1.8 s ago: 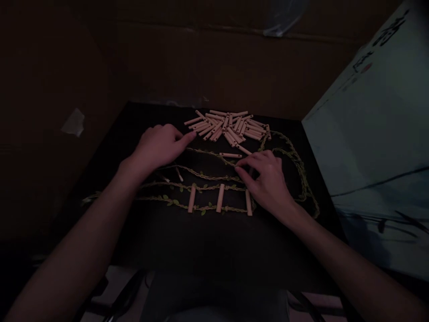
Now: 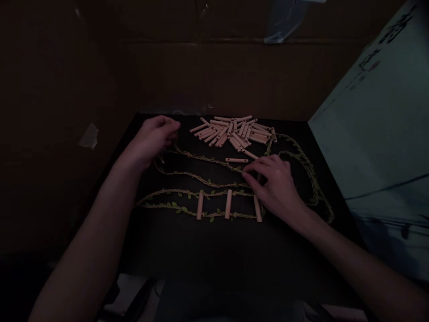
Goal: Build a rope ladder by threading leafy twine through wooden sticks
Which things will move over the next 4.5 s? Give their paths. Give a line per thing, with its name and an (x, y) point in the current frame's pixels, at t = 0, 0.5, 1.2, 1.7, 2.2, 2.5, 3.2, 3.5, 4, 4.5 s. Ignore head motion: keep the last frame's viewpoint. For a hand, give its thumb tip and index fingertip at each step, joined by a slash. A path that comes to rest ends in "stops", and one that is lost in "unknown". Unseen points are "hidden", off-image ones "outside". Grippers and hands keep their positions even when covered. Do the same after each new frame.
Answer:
leafy twine strand: (200, 157) (216, 162) (179, 151) (179, 152) (185, 146) stops

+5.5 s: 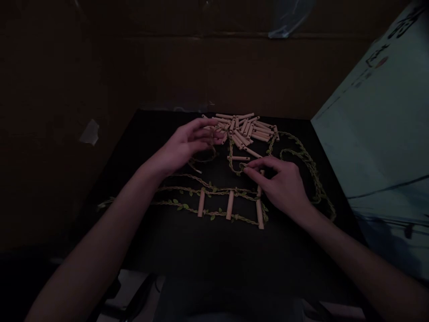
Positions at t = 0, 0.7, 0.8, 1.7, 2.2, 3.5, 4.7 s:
leafy twine strand: (230, 150) (222, 149) (222, 151) (231, 150) (231, 147) (239, 168) (241, 166)
left hand: (210, 147)/(220, 125) (199, 165)/(196, 165) (203, 163)/(200, 161) (227, 166)/(229, 167) (236, 169)/(236, 169) (240, 170)/(237, 171) (241, 174)/(242, 163)

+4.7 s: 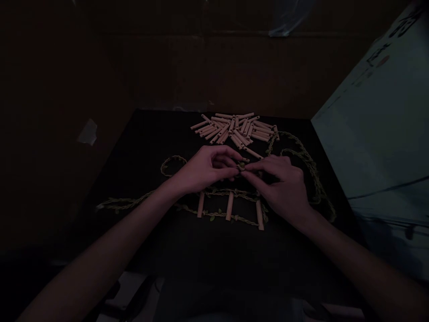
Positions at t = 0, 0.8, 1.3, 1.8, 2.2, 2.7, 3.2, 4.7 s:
leafy twine strand: (241, 166) (239, 166) (235, 168) (232, 164) (228, 160) (221, 156) (237, 171) (221, 155)
left hand: (241, 174)/(242, 164) (245, 168)/(244, 169) (240, 159)/(230, 166) (229, 143)/(222, 153) (219, 137)/(215, 147) (197, 125)/(197, 136) (223, 170)/(242, 167) (197, 139)/(205, 138)

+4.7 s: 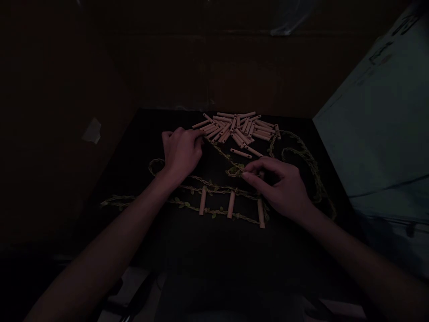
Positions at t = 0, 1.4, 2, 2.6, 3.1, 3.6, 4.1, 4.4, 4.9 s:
leafy twine strand: (223, 154) (212, 152) (192, 146) (186, 149) (184, 146) (180, 145) (179, 145) (180, 145) (183, 145)
left hand: (199, 138)/(207, 137) (178, 136)/(183, 139) (239, 167)/(250, 171) (241, 166)/(244, 173) (242, 169)/(237, 172) (239, 169)/(232, 168) (240, 166)/(233, 164) (240, 164)/(232, 163) (242, 162)/(235, 166)
right hand: (244, 173)/(246, 174) (247, 173)/(249, 175) (247, 171)/(247, 172) (246, 172)/(247, 170) (246, 174)/(244, 169) (245, 173)/(240, 167) (244, 172)/(240, 172) (245, 171)/(240, 172) (240, 176)/(238, 180)

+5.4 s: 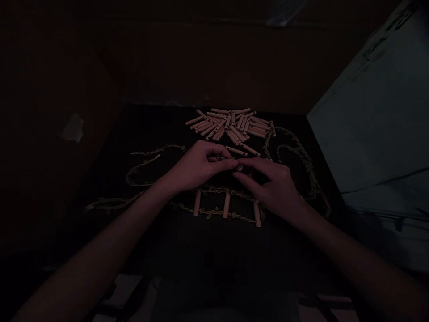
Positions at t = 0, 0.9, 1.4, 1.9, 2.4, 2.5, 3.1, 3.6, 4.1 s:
leafy twine strand: (176, 146) (172, 144) (170, 145) (180, 138) (179, 140) (180, 140) (181, 140) stops
left hand: (241, 164)/(233, 170) (236, 160)/(226, 163) (232, 155)/(220, 159) (228, 160)/(234, 162) (242, 155)/(221, 174) (241, 153)/(220, 172) (239, 152)/(217, 169) (230, 164)/(219, 172) (231, 167)/(218, 175)
right hand: (237, 175)/(234, 165) (238, 174)/(237, 181) (237, 175)/(235, 180) (236, 171)/(230, 172) (236, 174)/(231, 178) (236, 174)/(232, 179) (237, 173)/(233, 180) (228, 175)/(229, 172) (231, 174)/(236, 185)

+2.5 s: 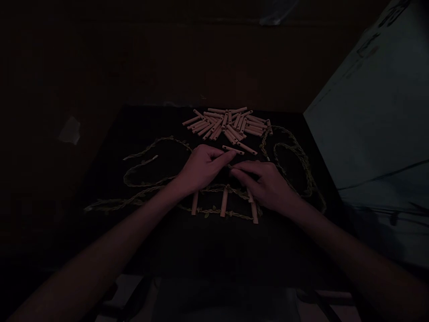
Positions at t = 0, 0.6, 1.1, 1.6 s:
left hand: (237, 152)/(217, 171) (235, 151)/(214, 168) (226, 163)/(216, 172) (228, 166)/(215, 174)

